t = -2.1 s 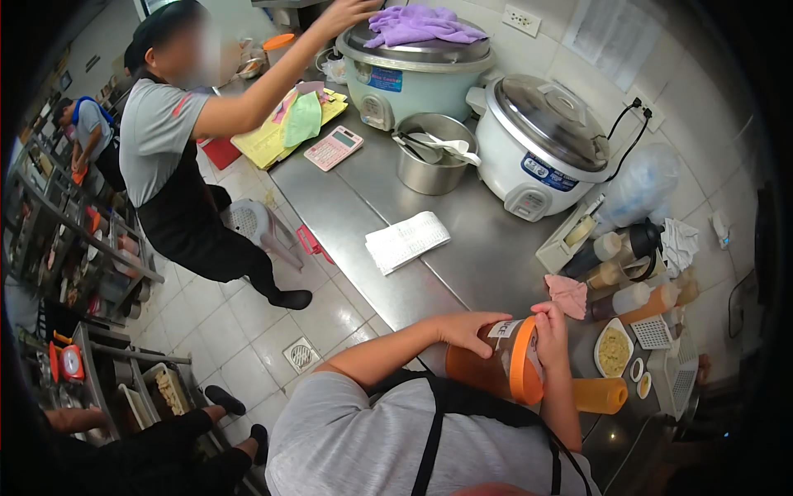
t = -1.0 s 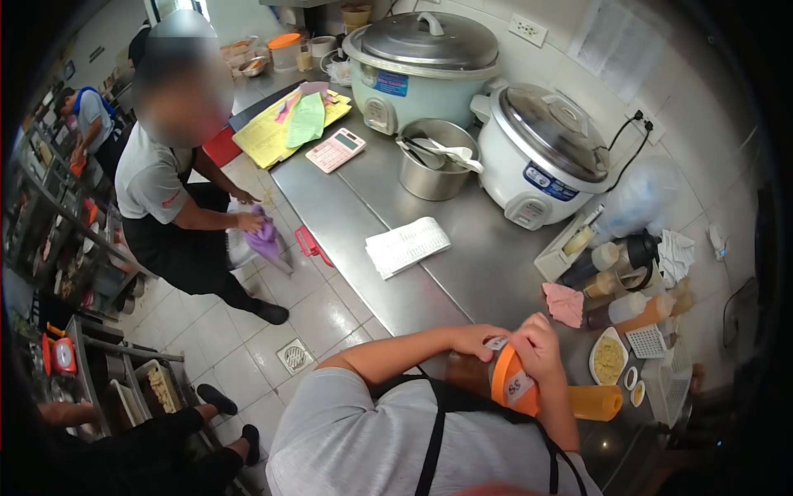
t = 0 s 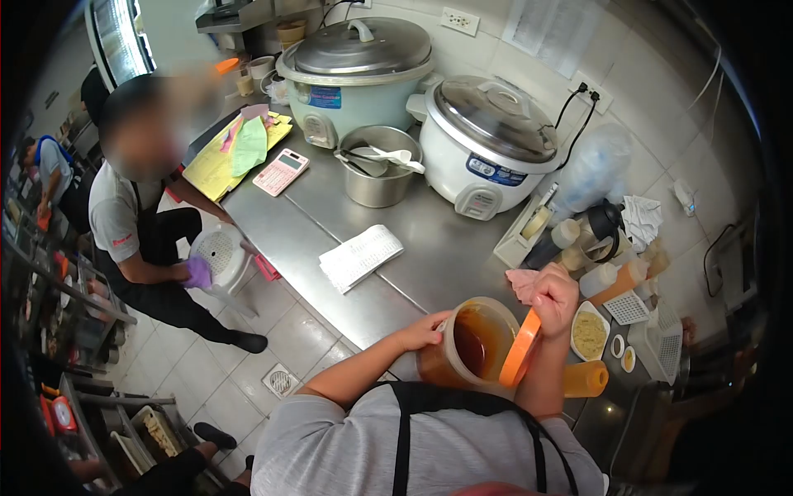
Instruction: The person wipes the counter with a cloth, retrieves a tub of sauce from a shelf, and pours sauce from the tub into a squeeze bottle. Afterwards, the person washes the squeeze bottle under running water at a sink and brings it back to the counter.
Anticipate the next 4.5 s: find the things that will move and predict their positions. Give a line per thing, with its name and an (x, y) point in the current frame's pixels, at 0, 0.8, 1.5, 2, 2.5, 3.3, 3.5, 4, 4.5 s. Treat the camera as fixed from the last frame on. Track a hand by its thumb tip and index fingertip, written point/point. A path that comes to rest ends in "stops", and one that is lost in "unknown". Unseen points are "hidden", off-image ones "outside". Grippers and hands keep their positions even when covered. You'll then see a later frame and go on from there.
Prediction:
translucent plastic sauce tub: (468, 346) (479, 305) (478, 305) (470, 305) (556, 276) (650, 332) (650, 336) (654, 337) (659, 341)
round orange tub lid: (522, 347) (484, 356) (509, 345) (515, 336) stops
left hand: (440, 338)/(468, 313) (445, 280)/(448, 270) (454, 298)/(446, 269) (449, 313)/(436, 278) (534, 302)/(519, 242) (631, 347)/(641, 292) (626, 347)/(643, 295) (629, 352)/(649, 297) (634, 356)/(655, 299)
right hand: (530, 299)/(538, 300) (498, 354)/(512, 358) (489, 367)/(500, 371) (521, 294)/(488, 299) (607, 274)/(566, 268) (674, 345)/(663, 326) (674, 351)/(665, 331) (674, 355)/(669, 332) (679, 360)/(674, 335)

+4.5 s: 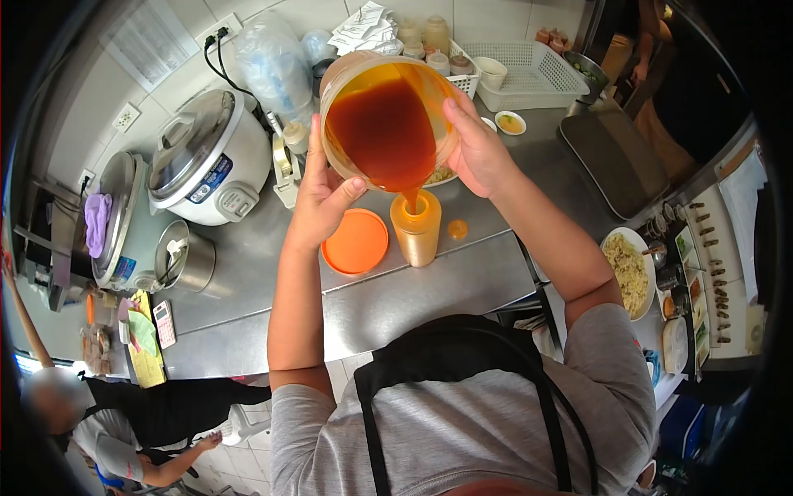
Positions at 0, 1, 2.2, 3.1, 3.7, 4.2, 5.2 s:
translucent plastic sauce tub: (389, 122) (387, 106) (385, 91) (386, 88) (389, 98) (405, 119) (415, 135)
left hand: (367, 178)/(316, 113) (364, 169)/(309, 101) (364, 164)/(303, 94) (369, 180)/(313, 108) (379, 198)/(349, 139) (385, 208)/(399, 185) (403, 226)/(410, 190)

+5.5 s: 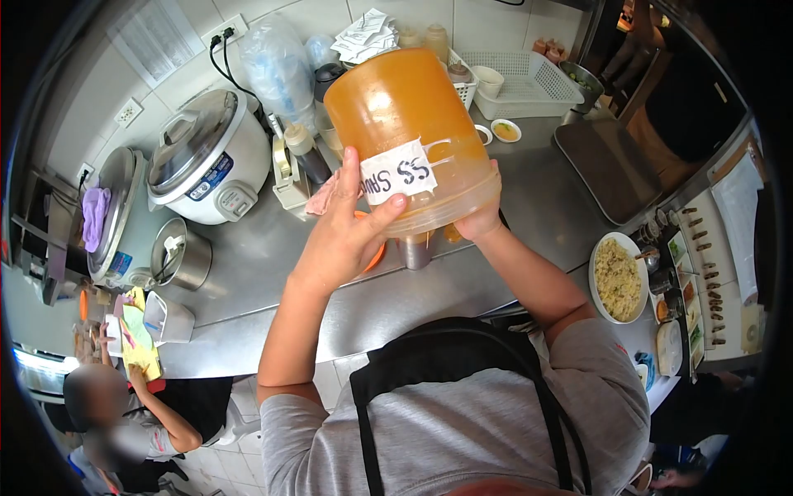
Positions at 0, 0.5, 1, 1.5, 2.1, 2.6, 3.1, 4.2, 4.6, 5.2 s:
translucent plastic sauce tub: (411, 141) (377, 144) (316, 174) (249, 275) stops
orange-tinted squeeze bottle: (415, 250) (415, 250) (415, 250) (415, 250) (411, 224) (400, 214) (372, 189) outside hidden hidden
small orange bottle cap: (454, 233) (454, 233) (454, 233) (454, 233) (452, 234) (460, 222) (477, 267) outside outside hidden
left hand: (387, 221)/(410, 199) (379, 216)/(366, 155) (277, 222)/(274, 196) (231, 297)/(224, 288) (421, 268)/(385, 217) (420, 247)/(403, 216) (379, 217)/(362, 179) (637, 490)/(659, 468) (662, 481)/(681, 458) unknown
right hand: (492, 157)/(447, 145) (478, 141)/(434, 136) (466, 133)/(435, 137) (456, 246)/(454, 213) (455, 244)/(447, 218) (462, 218)/(454, 212) (494, 258)/(479, 253) outside outside unknown

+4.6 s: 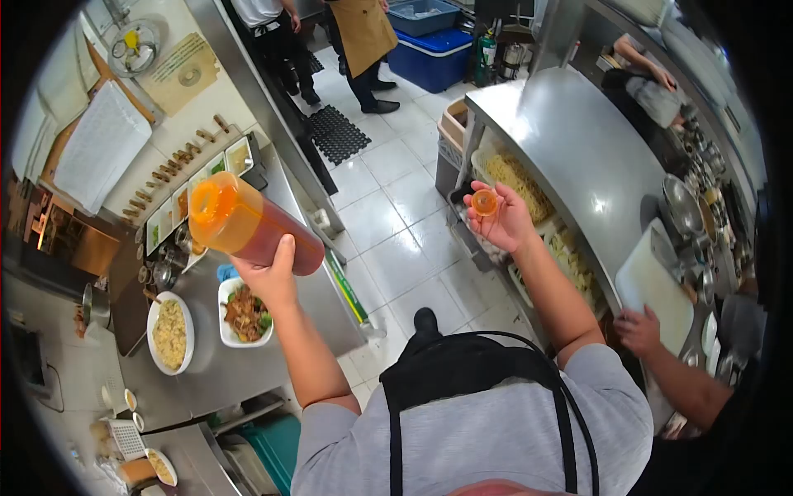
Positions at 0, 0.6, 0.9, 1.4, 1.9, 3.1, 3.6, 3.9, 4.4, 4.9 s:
orange-tinted squeeze bottle: (254, 227) (303, 62) (308, 20) (300, 4) outside outside outside outside outside outside
small orange bottle cap: (484, 201) (461, 43) (386, 43) (353, 21) (335, 3) outside outside outside outside outside
left hand: (286, 236)/(237, 223) (322, 71)/(293, 68) (323, 28)/(296, 28) (311, 11)/(295, 9) outside outside outside outside outside outside
right hand: (498, 183)/(478, 185) (463, 36)/(453, 38) (384, 36)/(378, 43) (352, 21)/(349, 25) (334, 4)/(331, 7) outside outside outside outside outside

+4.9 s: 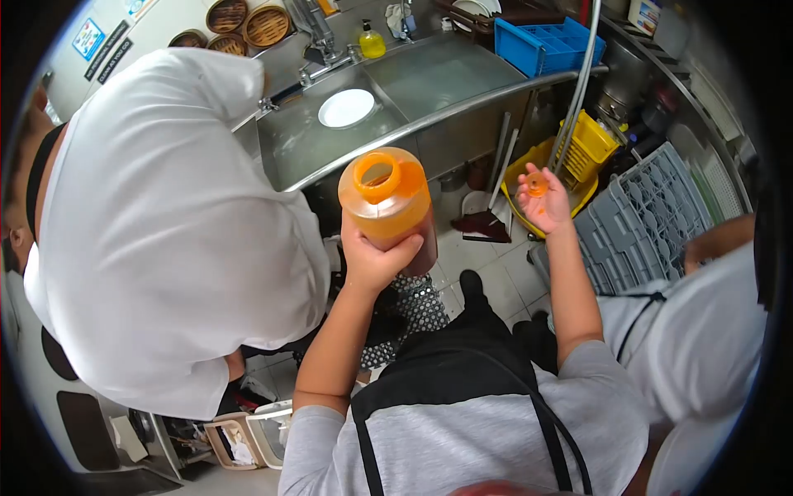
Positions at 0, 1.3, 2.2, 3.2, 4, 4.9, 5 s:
orange-tinted squeeze bottle: (389, 208) (283, 48) (231, 89) (207, 131) (218, 133) (236, 161) (238, 165)
small orange bottle cap: (537, 184) (447, 39) (299, 94) hidden hidden hidden hidden
left hand: (417, 238)/(380, 188) (291, 46)/(267, 45) (238, 85)/(216, 91) (210, 126)/(195, 135) (221, 127)/(208, 134) (240, 155)/(229, 165) (243, 159)/(231, 167)
right hand: (545, 168)/(530, 165) (452, 33)/(442, 31) (294, 85)/(292, 91) (210, 120)/(212, 123) (213, 120)/(204, 122) (230, 143)/(234, 143) (234, 145)/(235, 147)

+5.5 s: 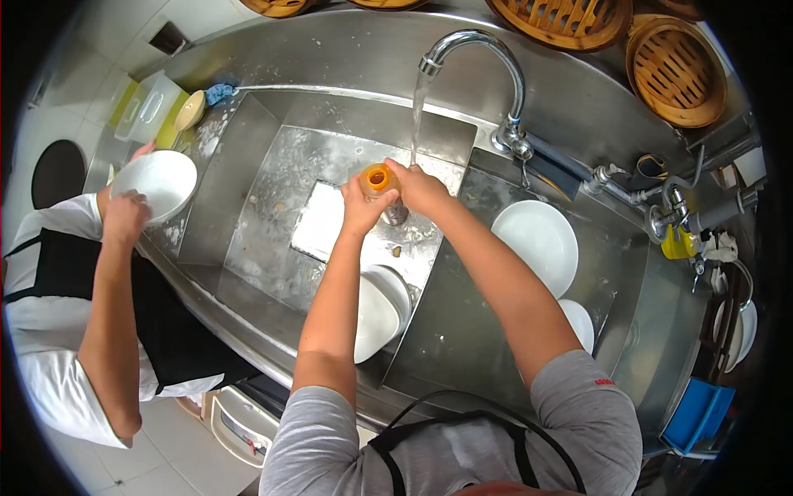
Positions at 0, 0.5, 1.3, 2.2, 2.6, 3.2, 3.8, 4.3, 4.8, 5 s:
orange-tinted squeeze bottle: (384, 192) (385, 188) (384, 196) (383, 187) (384, 189) (386, 187) (394, 185) (375, 189) (379, 144) (373, 124)
left hand: (392, 196)/(365, 175) (390, 188)/(372, 160) (392, 206)/(364, 177) (395, 193)/(365, 165) (389, 195)/(365, 157) (398, 192)/(368, 174) (394, 197)/(379, 156) (387, 190)/(362, 170) (377, 138)/(346, 113) (368, 111)/(329, 87)
right hand: (405, 187)/(393, 168) (405, 194)/(389, 163) (397, 189)/(384, 168) (399, 185)/(385, 162) (412, 200)/(394, 185) (404, 197)/(392, 166) (406, 169)/(400, 159) (398, 181)/(390, 163) (441, 134)/(439, 132) (437, 134)/(421, 135)

